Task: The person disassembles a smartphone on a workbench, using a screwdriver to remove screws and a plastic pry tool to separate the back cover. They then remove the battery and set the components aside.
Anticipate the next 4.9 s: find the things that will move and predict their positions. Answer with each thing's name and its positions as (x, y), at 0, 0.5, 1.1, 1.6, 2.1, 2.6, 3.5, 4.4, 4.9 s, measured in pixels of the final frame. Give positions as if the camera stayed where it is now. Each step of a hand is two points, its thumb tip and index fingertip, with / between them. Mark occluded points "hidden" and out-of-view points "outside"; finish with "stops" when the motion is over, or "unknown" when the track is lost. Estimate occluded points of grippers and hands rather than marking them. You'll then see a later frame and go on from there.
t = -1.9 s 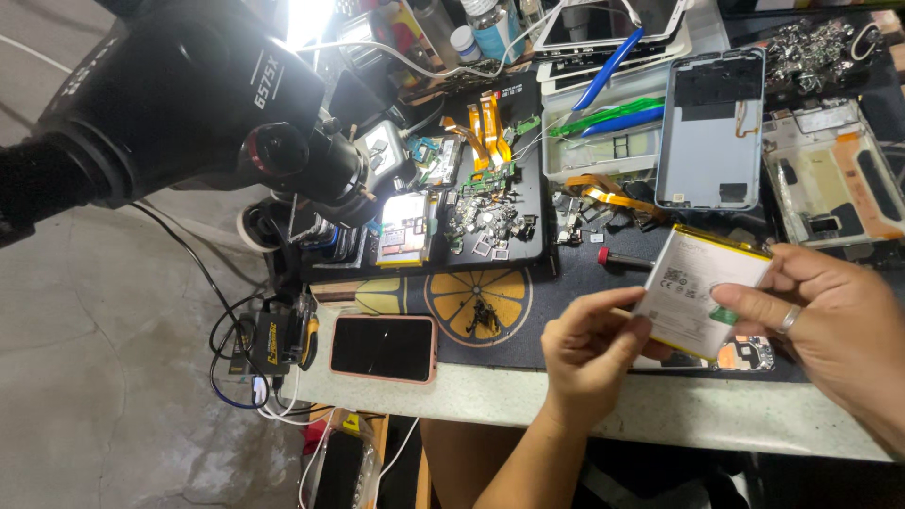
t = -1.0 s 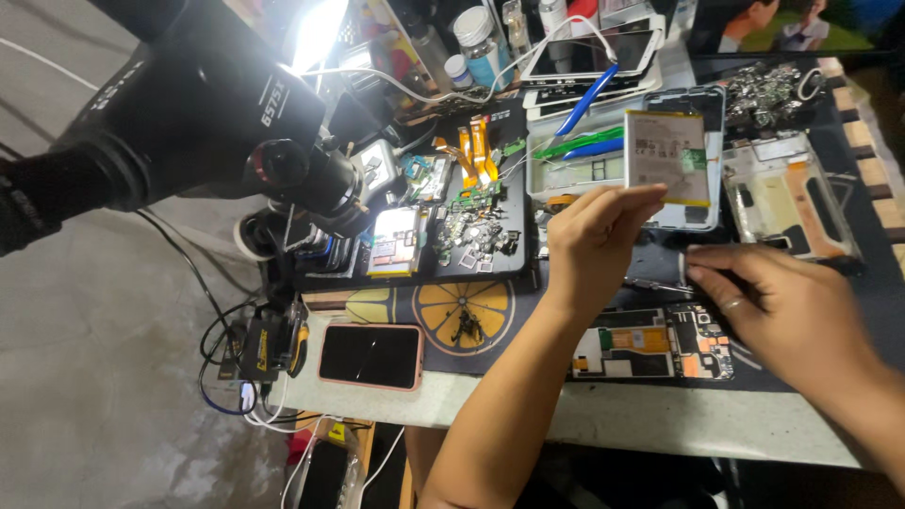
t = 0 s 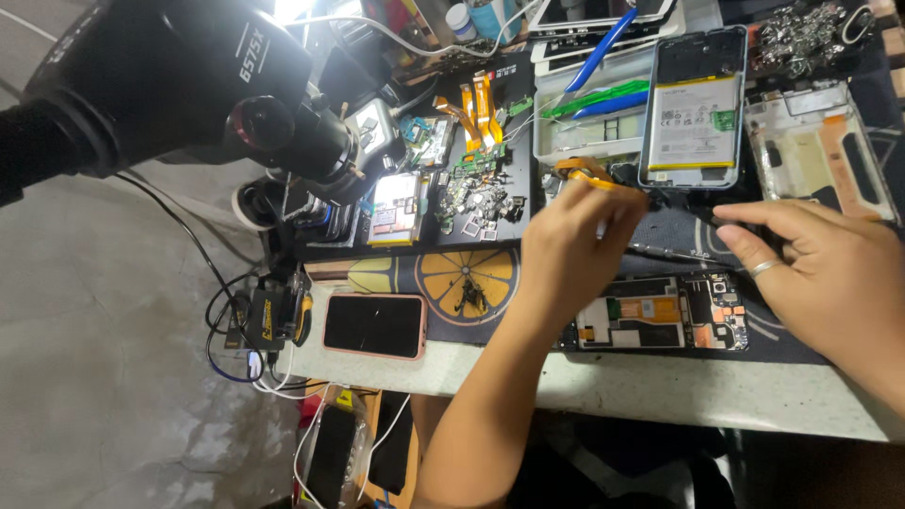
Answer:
opened phone chassis with orange flex cable: (656, 314) (664, 319) (648, 160) (664, 191) (672, 190) (678, 188) (684, 192) (653, 299) (657, 322)
silver precision screwdriver with red cap: (659, 252) (659, 252) hidden hidden hidden hidden hidden hidden (637, 241)
left hand: (638, 212)/(637, 206) (617, 287)/(618, 279) (606, 206)/(592, 177) (626, 234)/(606, 187) (630, 238)/(611, 189) (633, 236)/(618, 201) (633, 236)/(623, 199) (602, 274)/(623, 259) (623, 252)/(619, 244)
right hand: (727, 236)/(728, 210) (740, 238)/(740, 221) (717, 238)/(698, 201) (748, 235)/(713, 221) (755, 245)/(727, 225) (727, 267)/(723, 220) (723, 266)/(719, 234) (855, 236)/(839, 259) (787, 232)/(801, 235)

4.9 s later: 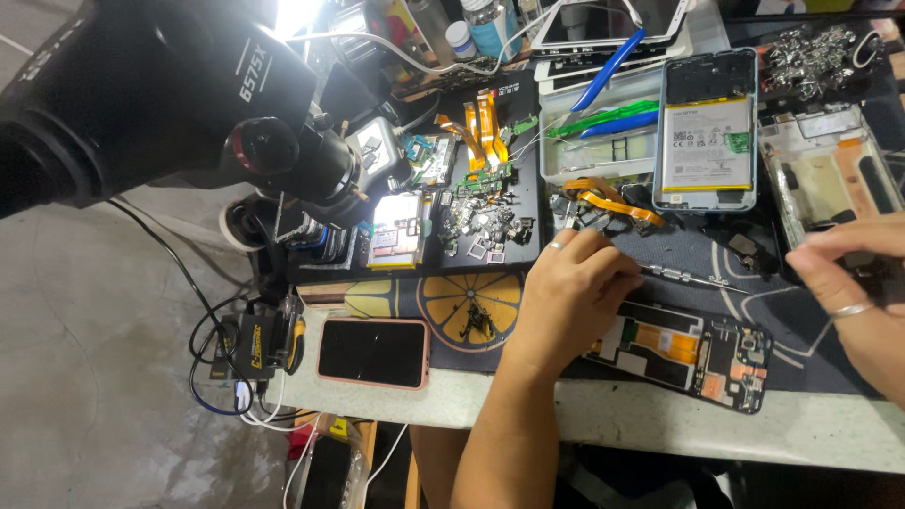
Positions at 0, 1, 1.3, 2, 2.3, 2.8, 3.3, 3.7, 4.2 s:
opened phone chassis with orange flex cable: (676, 351) (647, 359) (647, 359) (645, 362) stops
silver precision screwdriver with red cap: (676, 276) (502, 269) (537, 288) (572, 291) (580, 294) (586, 293) (592, 301) (583, 296) (598, 312)
left hand: (637, 276)/(633, 269) (502, 276)/(459, 243) (530, 286)/(500, 268) (574, 290)/(554, 277) (573, 290)/(569, 276) (581, 293)/(575, 273) (612, 296)/(583, 279) (598, 293)/(562, 268) (605, 295)/(581, 277)
right hand: (801, 255)/(815, 259) (648, 397)/(605, 323) (651, 400)/(610, 327) (653, 407)/(606, 329) (652, 410)/(605, 331) (651, 408)/(605, 333) (650, 405)/(615, 337) stops

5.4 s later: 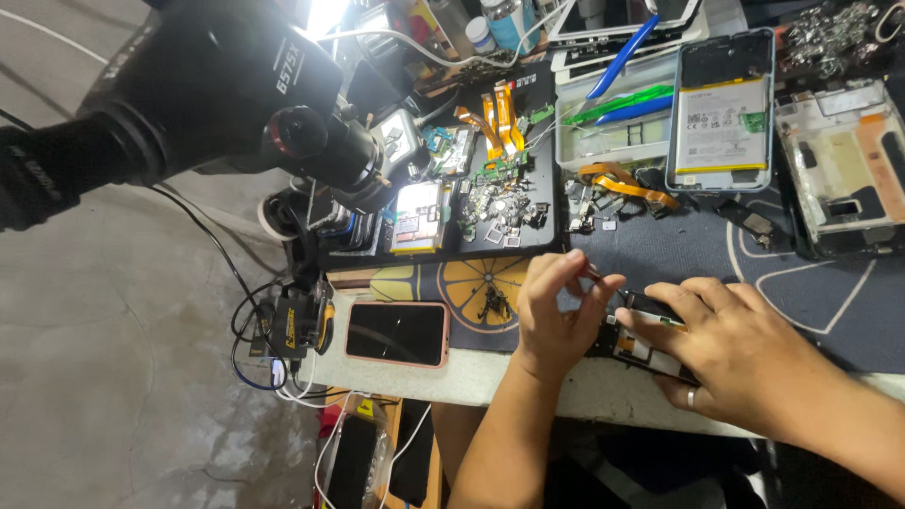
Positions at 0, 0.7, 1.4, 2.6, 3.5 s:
left hand: (617, 272)/(578, 251) (602, 276)/(575, 243) (607, 278)/(551, 238) (605, 274)/(568, 253) (615, 282)/(593, 262)
right hand: (666, 384)/(624, 315) (651, 389)/(632, 314) (652, 316)/(661, 294) (668, 356)/(642, 299) (645, 358)/(646, 302)

